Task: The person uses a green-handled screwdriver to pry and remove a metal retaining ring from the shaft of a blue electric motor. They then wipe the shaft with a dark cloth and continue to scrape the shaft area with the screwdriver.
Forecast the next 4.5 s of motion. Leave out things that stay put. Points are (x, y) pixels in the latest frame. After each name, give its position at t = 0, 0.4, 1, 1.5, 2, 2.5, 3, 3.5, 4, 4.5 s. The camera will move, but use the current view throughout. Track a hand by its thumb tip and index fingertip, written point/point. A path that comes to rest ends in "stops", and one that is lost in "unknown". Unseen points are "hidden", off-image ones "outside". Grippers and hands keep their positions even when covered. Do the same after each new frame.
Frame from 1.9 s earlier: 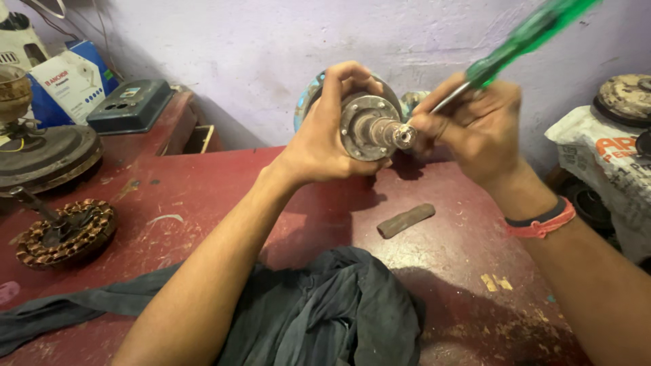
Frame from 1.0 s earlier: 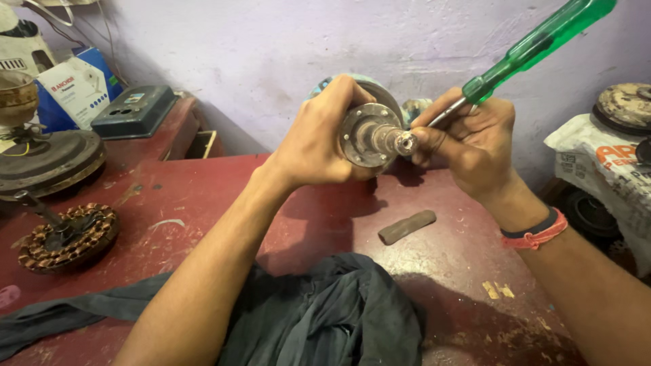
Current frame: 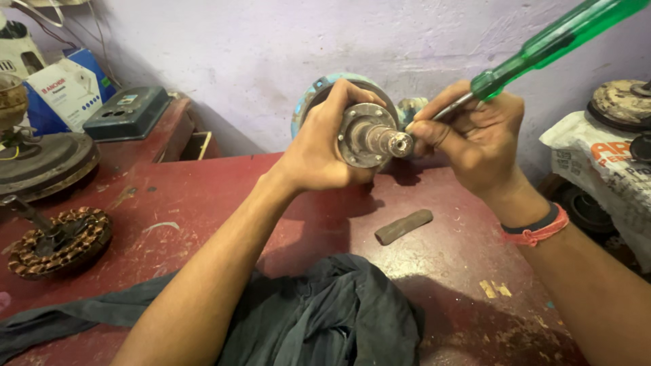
green-handled screwdriver: (517, 67) (516, 69) (521, 60) (512, 73) (535, 68) (510, 56) (495, 53) (516, 65) (512, 60) (511, 51)
left hand: (374, 167)/(371, 103) (374, 166)/(371, 105) (371, 166)/(371, 104) (373, 167)/(371, 103) (379, 165)/(374, 103) (375, 175)/(387, 113) (374, 182)/(393, 118) (380, 155)/(388, 78) (391, 153)/(385, 73) (380, 162)/(371, 93)
right hand: (415, 124)/(419, 118) (417, 124)/(425, 125) (418, 119)/(420, 115) (414, 128)/(417, 125) (437, 108)/(439, 113) (433, 101)/(426, 108) (416, 111)/(417, 111) (410, 106)/(410, 106) (406, 109)/(404, 111) (414, 104)/(419, 106)

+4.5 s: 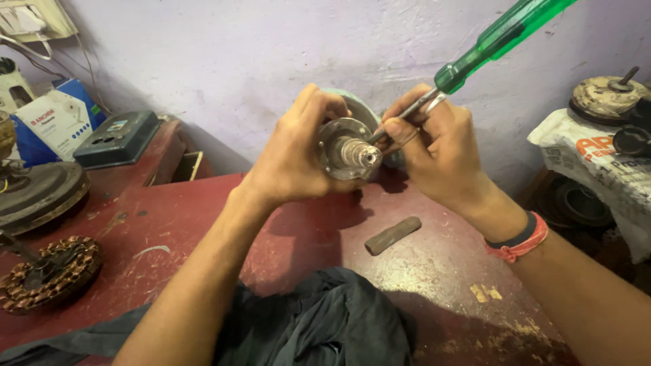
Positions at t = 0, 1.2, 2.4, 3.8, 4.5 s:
green-handled screwdriver: (473, 61) (472, 61) (471, 70) (484, 73) (490, 73)
left hand: (360, 175)/(344, 110) (365, 178)/(358, 116) (366, 183)/(363, 120) stops
right hand: (386, 117)/(392, 118) (394, 122)/(397, 123) (391, 125)/(398, 133) (400, 125)/(405, 134) (400, 123)/(406, 133)

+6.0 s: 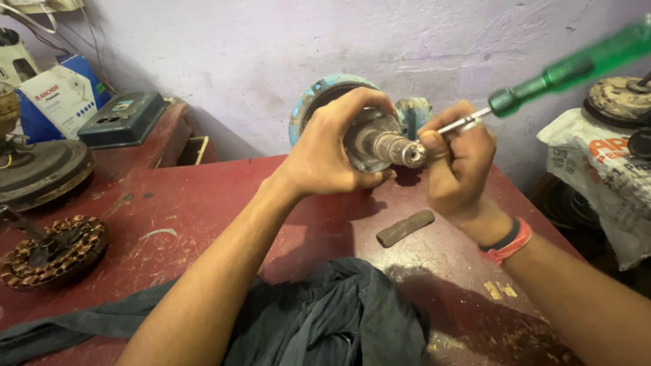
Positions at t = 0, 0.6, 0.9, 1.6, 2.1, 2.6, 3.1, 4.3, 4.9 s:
green-handled screwdriver: (529, 91) (531, 121) (535, 107) (535, 140) (538, 153) (543, 98) (541, 98) (547, 85) (534, 91)
blue electric motor with shaft: (362, 130) (363, 130) (362, 130) (364, 129) (363, 129) (362, 128) (379, 131) (363, 123) (347, 131)
left hand: (383, 173)/(389, 110) (384, 174)/(389, 109) (387, 175)/(389, 107) (383, 172)/(401, 86) (383, 173)/(402, 91) (397, 163)/(406, 112) (409, 160)/(423, 103) (439, 120)/(438, 139) (365, 105)/(392, 111)
right hand: (427, 125)/(430, 134) (425, 143)/(427, 147) (422, 142)/(421, 155) (423, 147)/(428, 146) (425, 145)/(432, 146) (430, 128)/(434, 139) (431, 125)/(430, 135) (429, 121)/(434, 134) (428, 120)/(428, 130)

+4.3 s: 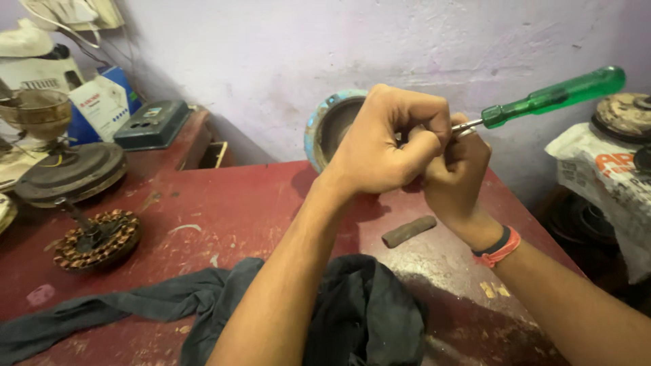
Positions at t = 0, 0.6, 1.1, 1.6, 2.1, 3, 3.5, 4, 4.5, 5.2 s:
green-handled screwdriver: (524, 108) (513, 113) (506, 151) (456, 238) (435, 252) (420, 251) (419, 254) (419, 259) (434, 252) (440, 247)
blue electric motor with shaft: (366, 137) (353, 144) (365, 139) (369, 140) (365, 138) stops
left hand: (427, 137)/(426, 151) (368, 124)/(390, 129) (341, 110)/(362, 103) (319, 103)/(341, 108) (342, 86)/(365, 90) (341, 164)/(351, 95) (386, 159)/(350, 119) (385, 160)/(360, 119) stops
right hand: (426, 135)/(430, 147) (424, 134)/(425, 143) (421, 147)/(422, 148) (399, 180)/(401, 168) (393, 191)/(400, 175) (390, 192)/(395, 179) (386, 191)/(394, 180) (382, 198)/(387, 188) (393, 193)/(396, 181) (398, 183)/(399, 175)

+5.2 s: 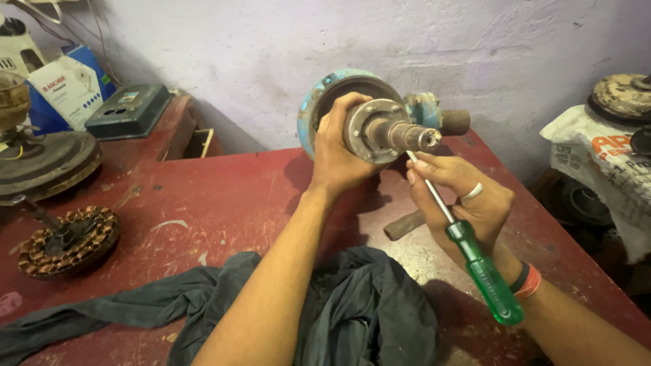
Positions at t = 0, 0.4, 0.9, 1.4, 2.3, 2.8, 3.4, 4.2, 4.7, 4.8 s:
green-handled screwdriver: (465, 241) (461, 244) (465, 242) (508, 207) (521, 80) (518, 93) (509, 74) (509, 79) (501, 79) (512, 75)
left hand: (397, 148)/(367, 99) (394, 147)/(367, 100) (397, 147)/(369, 99) (399, 148)/(369, 99) (401, 137)/(361, 96) (412, 158)/(376, 111) (403, 141)/(371, 97) stops
right hand: (415, 170)/(417, 162) (407, 178)/(410, 168) (415, 176)/(418, 162) (438, 155)/(440, 143) (440, 126)/(427, 118) (431, 152)/(422, 147) (438, 118)/(435, 129) (435, 120)/(433, 130) (425, 118)/(428, 133) (427, 116)/(428, 131)

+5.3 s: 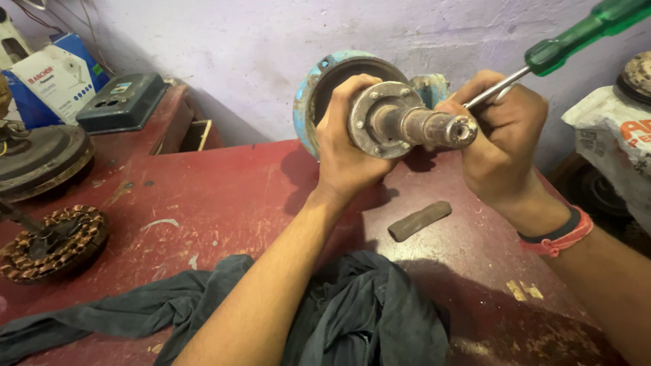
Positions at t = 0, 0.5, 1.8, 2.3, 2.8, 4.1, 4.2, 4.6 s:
green-handled screwdriver: (554, 51) (558, 53) (551, 74) (476, 148) (468, 205) (437, 184) stops
brown rolled sandpaper: (419, 221) (419, 221) (419, 221) (419, 221) (419, 221) (493, 140) (480, 149) (455, 157)
right hand: (447, 108)/(445, 126) (446, 107)/(444, 122) (455, 104)/(453, 126) (458, 187)/(481, 201) (484, 233)/(523, 241) (466, 132)/(458, 120) (444, 140)/(431, 124) (401, 165)/(418, 127)

